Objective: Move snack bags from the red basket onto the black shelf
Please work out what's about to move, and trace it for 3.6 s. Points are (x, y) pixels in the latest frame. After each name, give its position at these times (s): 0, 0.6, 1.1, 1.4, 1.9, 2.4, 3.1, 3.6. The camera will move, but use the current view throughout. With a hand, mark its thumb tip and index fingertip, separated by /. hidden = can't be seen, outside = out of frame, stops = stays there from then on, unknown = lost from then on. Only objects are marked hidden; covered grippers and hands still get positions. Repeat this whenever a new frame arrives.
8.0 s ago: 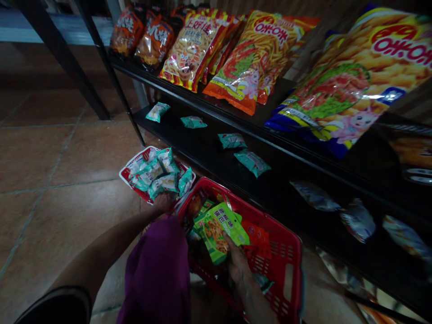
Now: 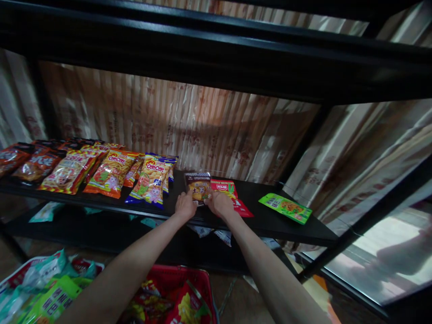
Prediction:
brown snack bag with checkered top: (198, 188) (199, 185) (203, 181) (194, 172) (190, 171) stops
left hand: (196, 204)/(193, 193) (182, 199)/(179, 177) (190, 194)/(189, 181) (184, 184)/(186, 177) (182, 182)/(182, 176) (184, 183)/(184, 177) (185, 181)/(186, 179) (187, 182)/(187, 178)
right hand: (205, 200)/(207, 191) (206, 191)/(206, 190) (210, 182)/(211, 183) (199, 177)/(203, 172) (196, 178)/(200, 170) (195, 178)/(199, 173) (196, 180)/(200, 174) (194, 182)/(196, 173)

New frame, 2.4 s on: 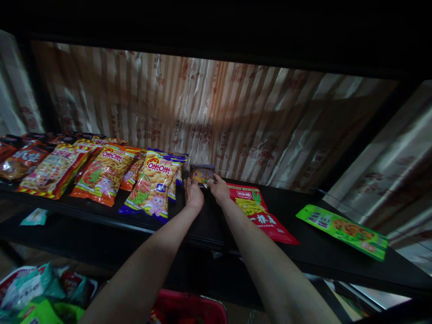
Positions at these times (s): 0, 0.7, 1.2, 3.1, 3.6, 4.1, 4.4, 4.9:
left hand: (194, 187)/(194, 180) (196, 186)/(197, 182) (199, 187)/(199, 182) outside outside unknown
right hand: (208, 182)/(213, 175) (209, 184)/(214, 176) (206, 186)/(210, 175) outside outside outside outside outside

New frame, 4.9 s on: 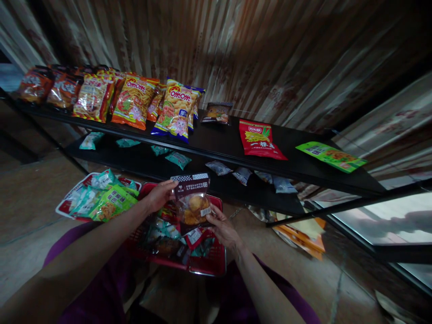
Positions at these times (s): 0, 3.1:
left hand: (180, 182)/(181, 183) (184, 195)/(182, 195)
right hand: (207, 217)/(205, 205) (206, 217)/(210, 212)

